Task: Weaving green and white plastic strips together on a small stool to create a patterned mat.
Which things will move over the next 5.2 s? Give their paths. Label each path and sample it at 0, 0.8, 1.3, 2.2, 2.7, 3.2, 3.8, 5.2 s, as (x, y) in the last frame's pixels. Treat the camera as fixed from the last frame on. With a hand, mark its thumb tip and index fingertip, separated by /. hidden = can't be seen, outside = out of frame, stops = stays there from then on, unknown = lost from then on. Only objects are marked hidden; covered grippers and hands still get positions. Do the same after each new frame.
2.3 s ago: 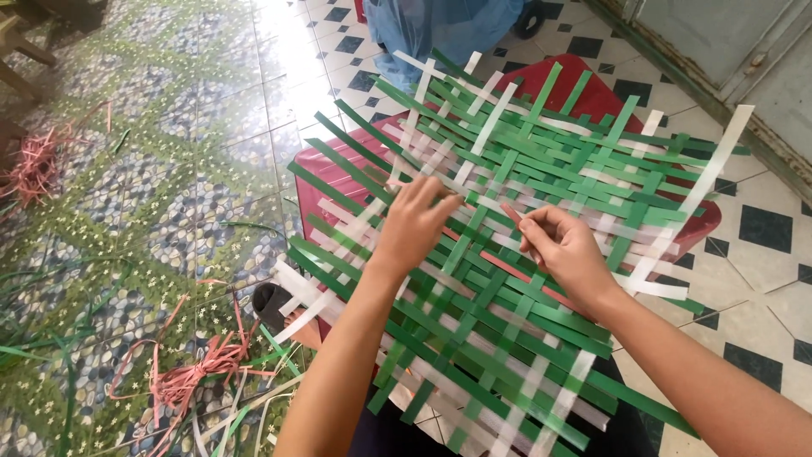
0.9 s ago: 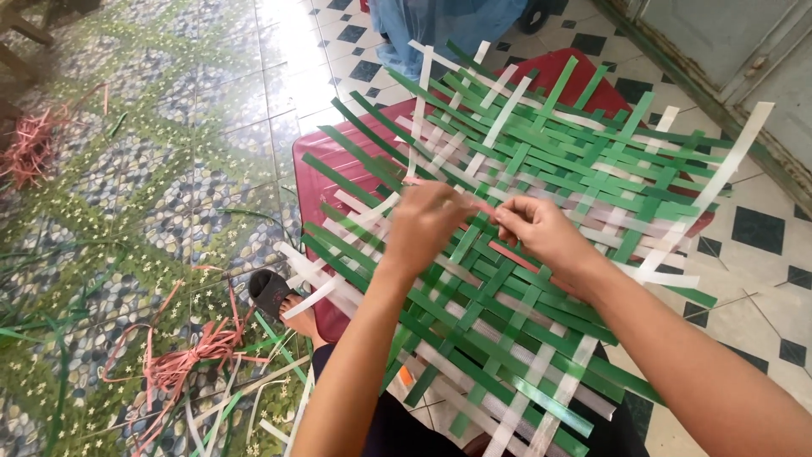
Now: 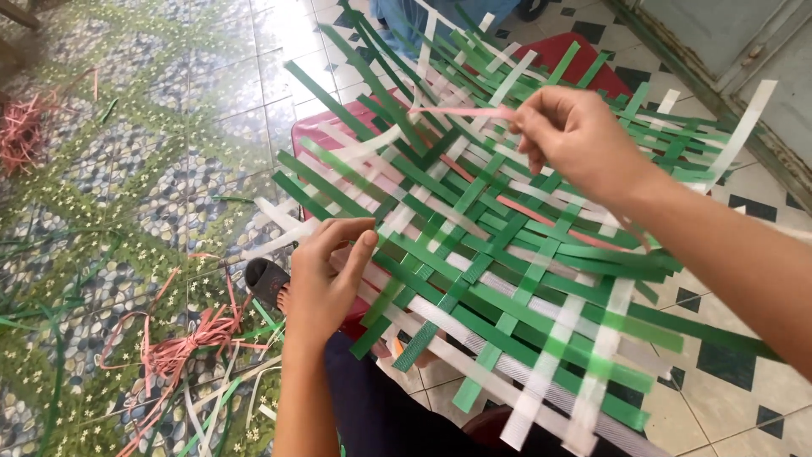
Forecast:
green and white woven mat: (514, 222) (527, 238) (514, 221) stops
pink plastic strip: (514, 117) (494, 193) (483, 212) (483, 216) (488, 215) (475, 220) (470, 208) (485, 225)
left hand: (374, 234)/(379, 226) (448, 261)/(439, 250) (472, 195)/(475, 204) (470, 202)/(472, 211) (480, 202)/(479, 207) (455, 196)/(465, 202) (469, 195)/(475, 201) (431, 188)/(432, 198)
right hand: (516, 120)/(509, 139) (494, 189)/(490, 205) (499, 215)/(489, 223) (490, 216)/(485, 219) (499, 207)/(489, 223) (483, 221)/(479, 233) (479, 215)/(470, 224) (494, 231)/(493, 250)

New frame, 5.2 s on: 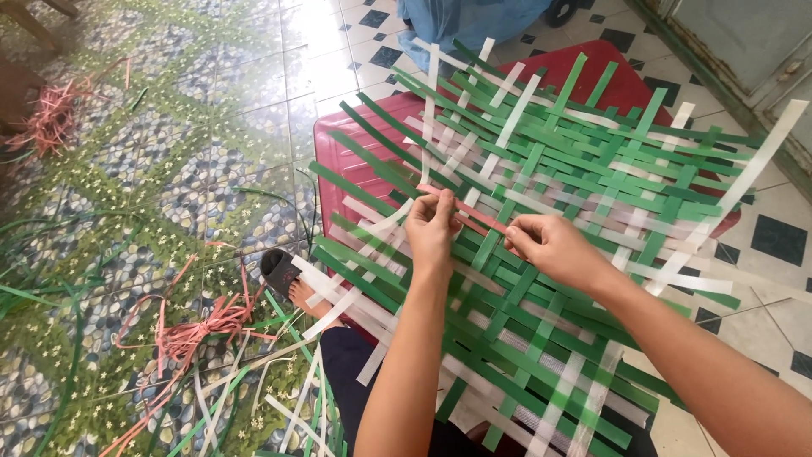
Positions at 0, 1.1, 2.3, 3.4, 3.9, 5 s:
pink plastic strip: (502, 230) (508, 230) (500, 227) (480, 224) (487, 235) (484, 237)
left hand: (450, 190)/(449, 200) (486, 189)/(479, 201) (443, 182)/(444, 193) (395, 179)/(400, 155) (407, 177)/(415, 171) (410, 184)/(410, 177)
right hand: (511, 237)/(508, 256) (495, 220)/(484, 232) (508, 228)/(494, 234) (483, 223)/(483, 245) (495, 246)/(495, 261) (494, 240)/(493, 257)

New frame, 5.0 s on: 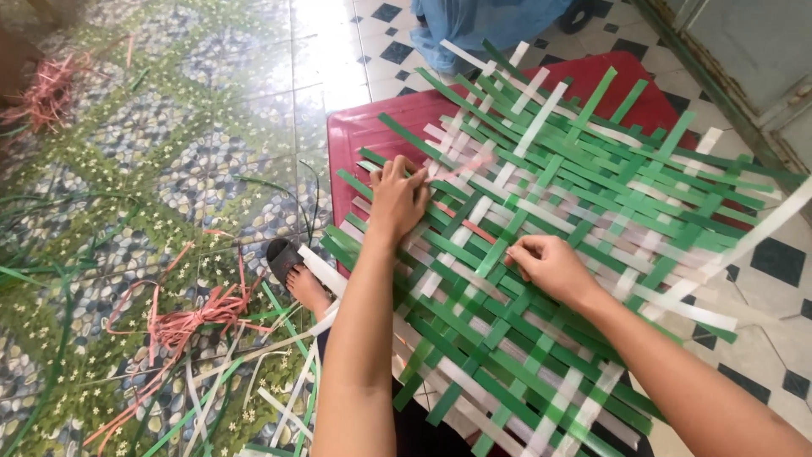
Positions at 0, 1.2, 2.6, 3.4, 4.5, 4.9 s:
green and white woven mat: (539, 239) (534, 239) (530, 244) (530, 241) (527, 272) (527, 263)
pink plastic strip: (501, 248) (499, 232) (490, 233) (494, 230) (523, 221) (539, 184)
left hand: (425, 187)/(425, 179) (484, 219)/(469, 213) (405, 235)/(389, 214) (454, 267)/(416, 224) (492, 318)/(442, 260) (412, 391)/(362, 327)
right hand: (512, 252)/(509, 268) (506, 242)/(497, 238) (495, 230)/(492, 237) (494, 230)/(491, 229) (515, 220)/(507, 227) (522, 186)/(526, 204)

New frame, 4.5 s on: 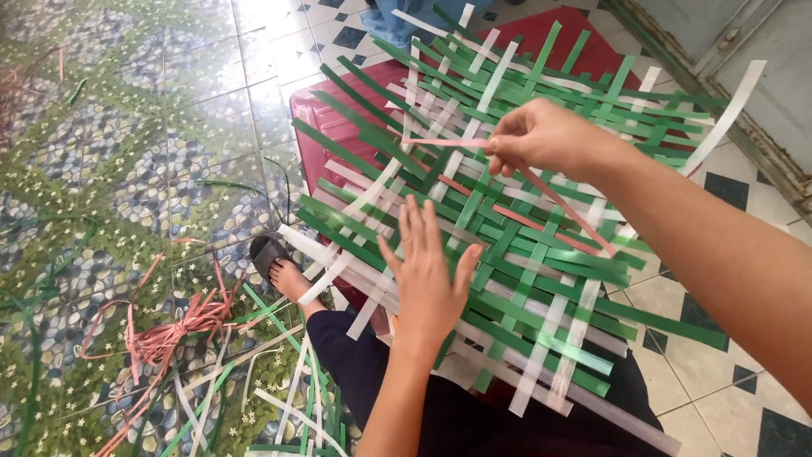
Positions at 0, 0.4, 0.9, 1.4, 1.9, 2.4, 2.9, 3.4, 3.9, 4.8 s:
green and white woven mat: (507, 197) (507, 183) (532, 136) (541, 121) (601, 96) (494, 162) (479, 186) (469, 187) (470, 186) (478, 176)
pink plastic strip: (497, 149) (508, 104) (560, 14) (611, 11) (766, 38) (493, 35) (464, 121) (480, 156) (520, 181) (527, 221)
left hand: (481, 246)/(426, 203) (417, 308)/(360, 262) (338, 380)/(356, 359) (378, 358)/(397, 350) (378, 357)/(398, 351) (378, 355)/(397, 350) (383, 353)/(399, 350) (383, 352)/(398, 349) (377, 357)/(394, 352) (528, 229)/(484, 188)
right hand: (490, 147)/(483, 158) (493, 108)/(499, 127) (475, 44)/(474, 47) (283, 293)/(269, 279) (292, 270)/(284, 250) (440, 63)/(450, 76) (448, 109)/(447, 123) (451, 130)/(452, 143) (493, 159)/(494, 170) (626, 318)/(624, 336)

